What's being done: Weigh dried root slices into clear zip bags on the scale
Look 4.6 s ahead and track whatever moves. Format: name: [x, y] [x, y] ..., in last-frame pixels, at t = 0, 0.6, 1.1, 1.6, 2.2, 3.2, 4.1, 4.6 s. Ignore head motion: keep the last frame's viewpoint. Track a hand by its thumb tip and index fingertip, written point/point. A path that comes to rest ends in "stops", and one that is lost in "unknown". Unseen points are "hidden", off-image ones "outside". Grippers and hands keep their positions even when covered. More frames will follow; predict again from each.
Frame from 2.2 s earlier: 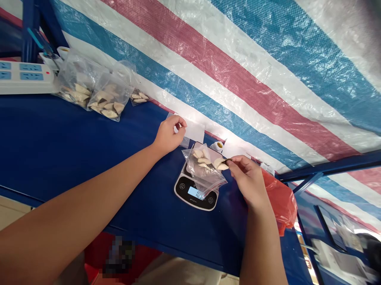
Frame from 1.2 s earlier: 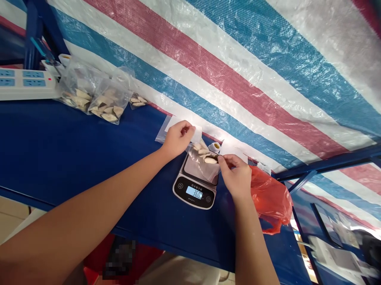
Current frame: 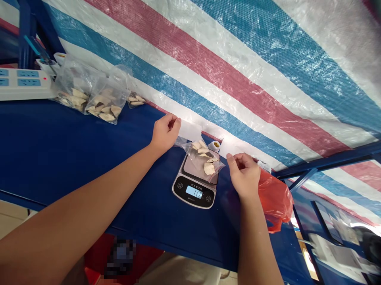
small clear zip bag of root slices: [202, 157] [204, 155] [205, 154] [231, 148] [214, 158] [205, 155] stops
few pale root slices: [209, 168] [214, 164] [234, 156] [250, 161] [237, 160] [232, 164] hidden hidden
left hand: [179, 121]/[178, 127] [199, 148]/[198, 142] [202, 148]/[202, 133] [241, 137]/[238, 137] [209, 142]/[204, 142] [194, 141]/[191, 142] [173, 120]/[171, 123] [173, 120]/[170, 122]
right hand: [229, 155]/[232, 164] [209, 165]/[215, 168] [228, 158]/[232, 150] [239, 162]/[244, 161] [229, 163]/[233, 162] [232, 153]/[226, 158] [251, 154]/[240, 154] [242, 152]/[234, 152]

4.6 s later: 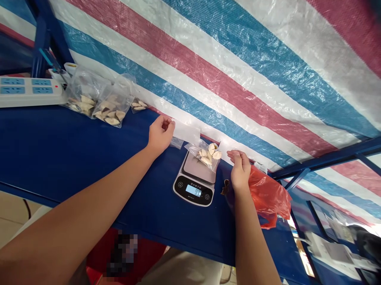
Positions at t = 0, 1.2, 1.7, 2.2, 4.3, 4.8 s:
small clear zip bag of root slices: [205, 155] [211, 160] [212, 145] [212, 130] [200, 208] [201, 205]
left hand: [174, 124]/[171, 125] [215, 175]/[229, 153] [216, 161]/[217, 139] [214, 141]/[215, 118] [223, 200]/[219, 185] [211, 191]/[212, 192]
right hand: [238, 152]/[231, 153] [240, 152]/[243, 153] [239, 153]/[242, 153] [239, 152]/[243, 152] [226, 197]/[221, 196] [224, 190]/[217, 190]

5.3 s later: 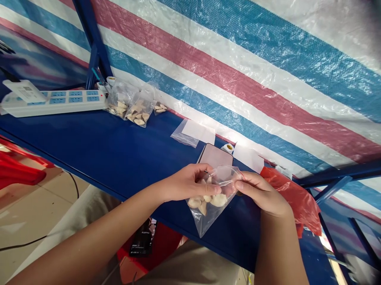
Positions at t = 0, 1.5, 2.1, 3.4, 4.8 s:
small clear zip bag of root slices: [211, 198] [226, 162] stops
left hand: [225, 190]/[218, 184] [200, 134]/[189, 138] [202, 134]/[199, 125] [197, 134]/[187, 135] [197, 134]/[187, 135]
right hand: [233, 184]/[230, 193] [255, 159]/[273, 171] [249, 157]/[263, 168] [248, 157]/[261, 169] [248, 157]/[260, 169]

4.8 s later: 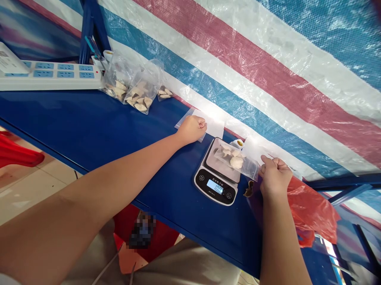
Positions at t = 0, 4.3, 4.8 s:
larger clear zip bag: [183, 120] outside outside
left hand: [206, 126]/[194, 126] outside outside

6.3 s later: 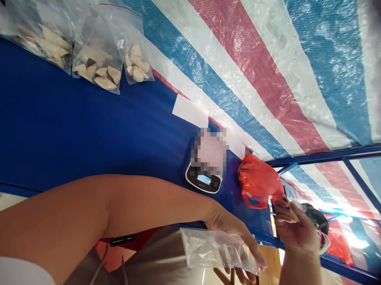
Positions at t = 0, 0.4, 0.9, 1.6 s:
red plastic bag: [260, 181] [260, 181] [268, 174] [266, 173]
dark curved root slice: [286, 208] [272, 211] hidden hidden
right hand: [287, 205]/[283, 200] [267, 212]/[272, 207] [266, 186]/[288, 177] [282, 190]/[288, 184]

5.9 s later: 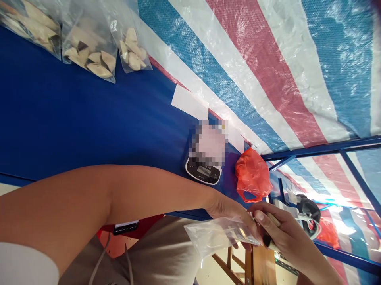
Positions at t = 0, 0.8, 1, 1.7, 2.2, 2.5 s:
larger clear zip bag: [221, 236] [223, 236] [222, 235] [223, 233] [223, 233] [233, 241]
handful of dark-edged root slices: [269, 226] [264, 225] [264, 219] [270, 226] [228, 228] [211, 239]
left hand: [263, 247]/[259, 247] [263, 235]/[263, 239] [262, 234]/[262, 236] [264, 231]/[266, 241] [262, 233]/[266, 243] [267, 204]/[265, 233]
right hand: [252, 210]/[249, 222] [266, 192]/[265, 210] [263, 193]/[262, 211] [268, 216]/[255, 215] [269, 239]/[260, 224] [273, 241]/[264, 236]

